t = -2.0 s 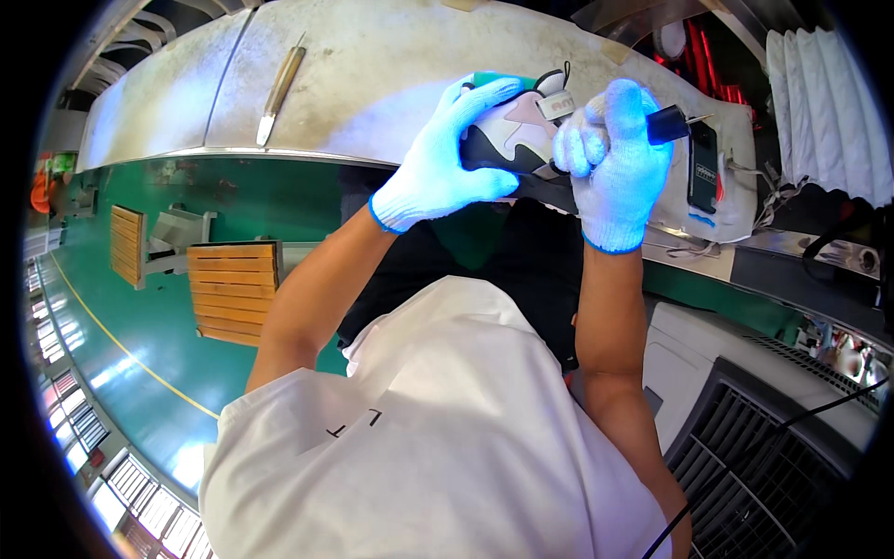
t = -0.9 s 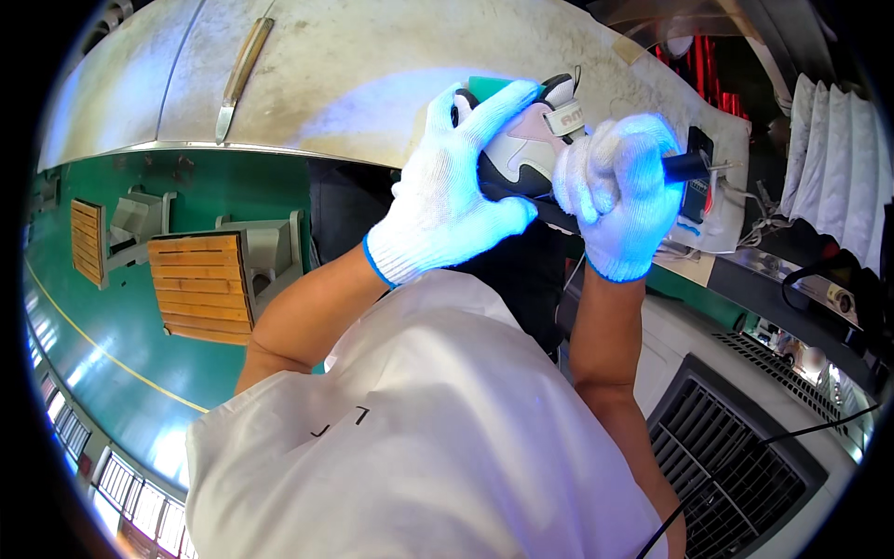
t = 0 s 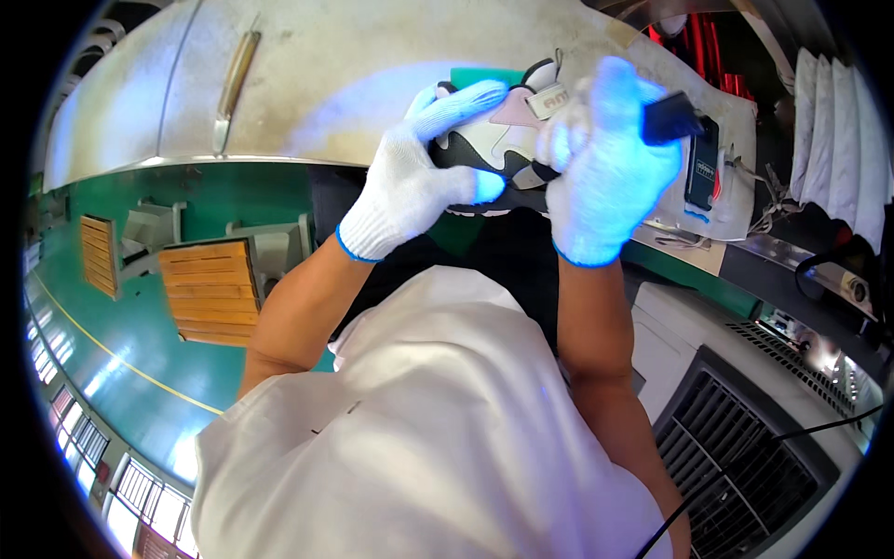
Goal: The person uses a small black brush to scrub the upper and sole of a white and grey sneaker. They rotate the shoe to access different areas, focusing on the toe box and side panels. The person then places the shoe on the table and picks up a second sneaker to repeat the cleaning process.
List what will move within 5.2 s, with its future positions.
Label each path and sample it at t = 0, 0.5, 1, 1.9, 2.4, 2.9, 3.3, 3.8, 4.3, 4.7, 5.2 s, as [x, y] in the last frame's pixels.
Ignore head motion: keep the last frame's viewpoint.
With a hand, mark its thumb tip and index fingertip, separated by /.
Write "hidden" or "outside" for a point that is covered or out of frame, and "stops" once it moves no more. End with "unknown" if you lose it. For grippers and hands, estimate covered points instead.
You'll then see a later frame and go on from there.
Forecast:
white and grey sneaker with dark sole on a green last: [500, 143] [524, 131] [536, 132] [514, 131] [551, 133] [590, 156] [541, 136] [565, 143] [555, 145] stops
black-handled scraper tool: [615, 140] [670, 197] [650, 195] [557, 66] [679, 167] [659, 163] [626, 130] [649, 136] [653, 143] [649, 147] [631, 126]
left hand: [489, 189]/[494, 100] [473, 120]/[486, 33] [538, 38]/outside [516, 178]/[514, 90] [513, 183]/[527, 81] [526, 208]/[577, 122] [497, 194]/[544, 58] [526, 188]/[600, 82] [526, 181]/[607, 85] [522, 183]/[606, 89] [537, 184]/[606, 82]
right hand: [602, 61]/[587, 89] [668, 158]/[659, 178] [654, 156]/[642, 151] outside/[539, 27] [723, 125]/[705, 146] [669, 123]/[631, 119] [595, 100]/[586, 99] [713, 89]/[680, 95] [723, 133]/[682, 118] [717, 131]/[690, 128] [698, 91]/[654, 89]

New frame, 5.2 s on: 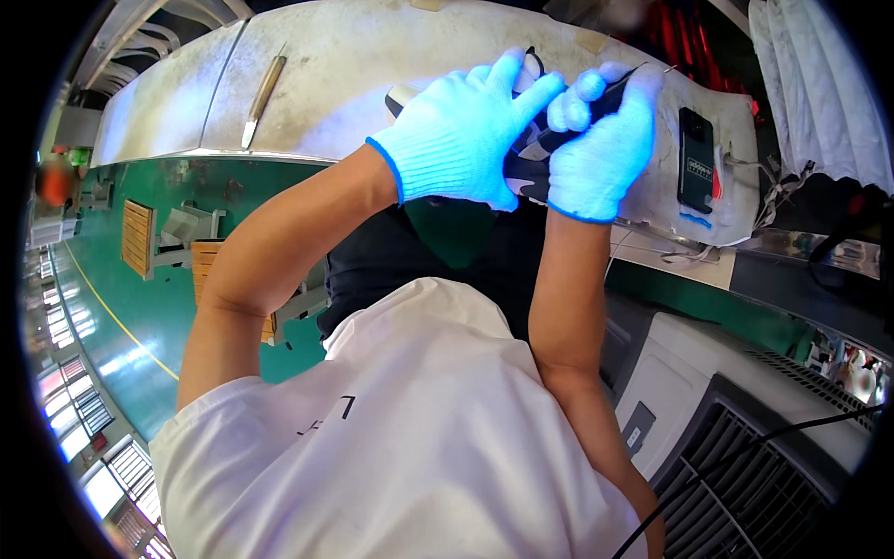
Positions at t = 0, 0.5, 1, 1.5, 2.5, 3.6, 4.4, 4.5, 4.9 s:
black-handled scraper tool: [587, 112] [588, 117] [613, 135] [617, 144] [588, 174] [604, 138] [631, 181] [649, 172] [599, 167]
left hand: [508, 181]/[560, 76] [513, 186]/[560, 86] [512, 189]/[568, 103] [520, 191]/[565, 105] [508, 197]/[561, 104] [487, 176]/[485, 68] [487, 181]/[483, 86] [489, 182]/[486, 87] [506, 188]/[480, 102]
right hand: [651, 68]/[601, 71] [661, 84]/[617, 85] [680, 94]/[639, 91] [689, 129]/[646, 117] [522, 187]/[578, 116] [616, 74]/[593, 83] [662, 135]/[634, 141] [627, 116]/[626, 119] [553, 141]/[559, 124]

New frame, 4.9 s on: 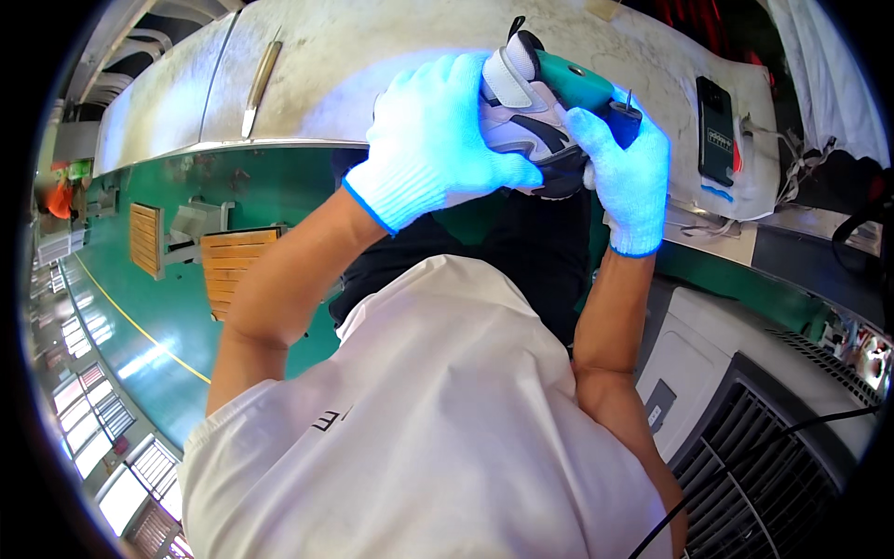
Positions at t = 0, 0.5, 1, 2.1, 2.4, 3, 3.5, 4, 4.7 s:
white and grey sneaker with dark sole on a green last: [531, 123] [535, 114] [527, 124] [512, 133] [488, 139] [499, 187] [499, 184] [504, 179] [488, 195]
black-handled scraper tool: [620, 134] [636, 169] [582, 183] [602, 154] [614, 157] [600, 140] [588, 136] [574, 122] [531, 83]
left hand: [523, 159]/[490, 69] [539, 162]/[495, 59] [525, 177]/[497, 49] [522, 185]/[491, 84] [502, 195]/[479, 105] [473, 192]/[480, 156] [481, 199]/[488, 160] [488, 193]/[499, 150] [468, 199]/[479, 176]
right hand: [570, 108]/[575, 90] [665, 117]/[640, 138] [635, 128]/[603, 147] [623, 92]/[606, 126] [611, 100]/[600, 123] [575, 93]/[555, 112] [559, 84]/[560, 118] [529, 91]/[528, 112] [502, 17]/[490, 45]

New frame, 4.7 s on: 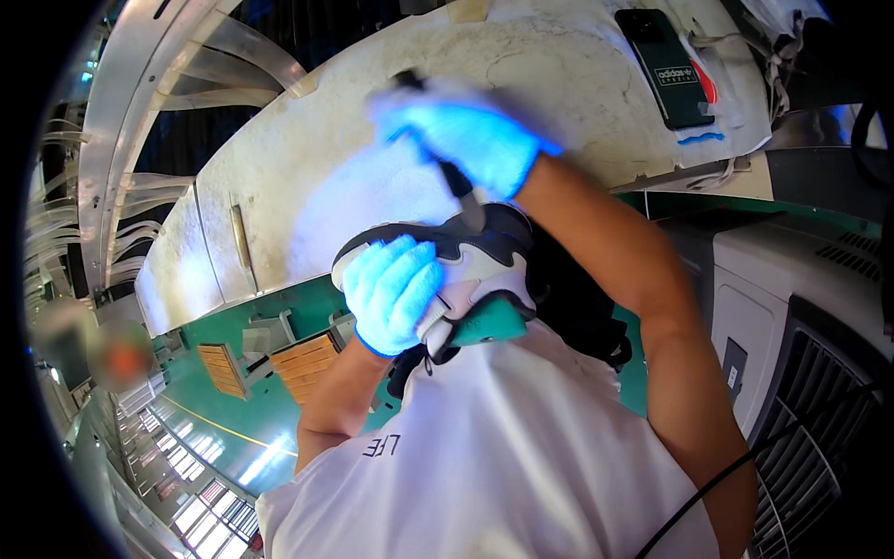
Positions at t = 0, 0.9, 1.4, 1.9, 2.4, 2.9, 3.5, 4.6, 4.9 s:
white and grey sneaker with dark sole on a green last: [454, 277] [429, 180] [428, 173] [427, 144] [435, 148] [425, 135] [423, 131] [427, 136] [445, 189]
black-handled scraper tool: [439, 151] [586, 136] [550, 78] [501, 93] [462, 87] [548, 27] [551, 167] [595, 80] [613, 116]
left hand: [440, 287]/[435, 268] [448, 186]/[410, 137] [449, 166]/[431, 145] [431, 127]/[386, 81] [440, 124]/[393, 76] [428, 118]/[381, 67] [427, 172]/[385, 92] [433, 183]/[393, 120] [425, 237]/[372, 160]
right hand: [369, 111]/[383, 136] [604, 56]/[587, 87] outside/[543, 17] outside/[508, 17] outside/[451, 20] outside [500, 156]/[520, 146] [560, 80]/[585, 35] [468, 196]/[459, 144]

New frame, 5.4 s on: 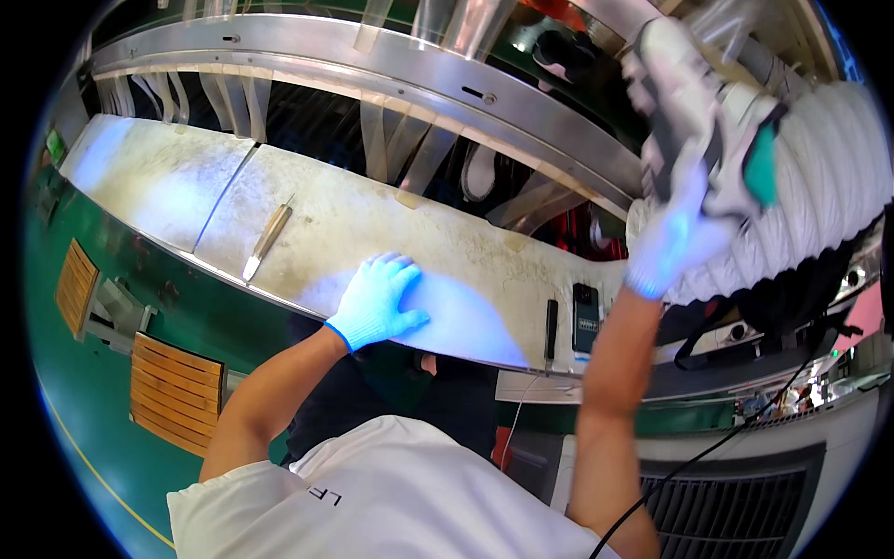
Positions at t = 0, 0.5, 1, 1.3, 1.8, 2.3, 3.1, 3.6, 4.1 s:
white and grey sneaker with dark sole on a green last: [698, 123] outside hidden hidden hidden hidden hidden hidden hidden
left hand: [421, 316]/[415, 271] [421, 313]/[411, 277] [424, 313]/[417, 278] [417, 310]/[410, 277] [464, 196]/[466, 190] [466, 138]/[468, 133] [463, 177]/[465, 175] [464, 138]/[461, 133] [463, 146]/[460, 142]
right hand: [692, 150]/[709, 147] outside [544, 58]/[559, 30] [518, 172]/[528, 148] [502, 298]/[510, 287] stops

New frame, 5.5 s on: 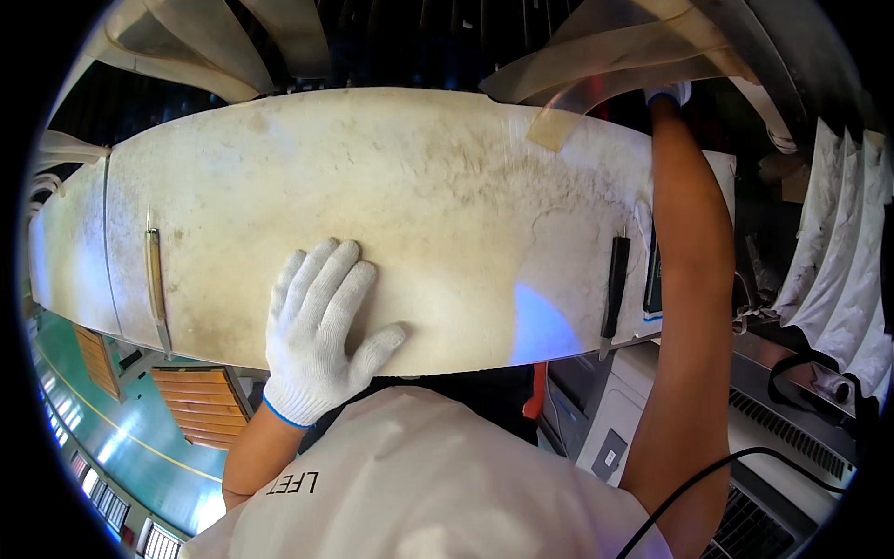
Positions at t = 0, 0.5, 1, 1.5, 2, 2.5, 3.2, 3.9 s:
white sneaker upper on a green last: hidden [671, 140] [392, 370] [380, 370] [395, 345] [388, 366] [495, 519] outside
black and pink shoe sole: hidden hidden hidden hidden [650, 274] [506, 304] [515, 480] [493, 519]
left hand: [393, 329]/[362, 267] [384, 310]/[356, 252] [438, 372]/[356, 273] [439, 367]/[343, 296] [440, 347]/[348, 279] [387, 378]/[408, 382] [488, 464]/[497, 483] [497, 522]/[455, 520]
right hand: [634, 42]/[669, 43] [684, 153]/[679, 121] unknown

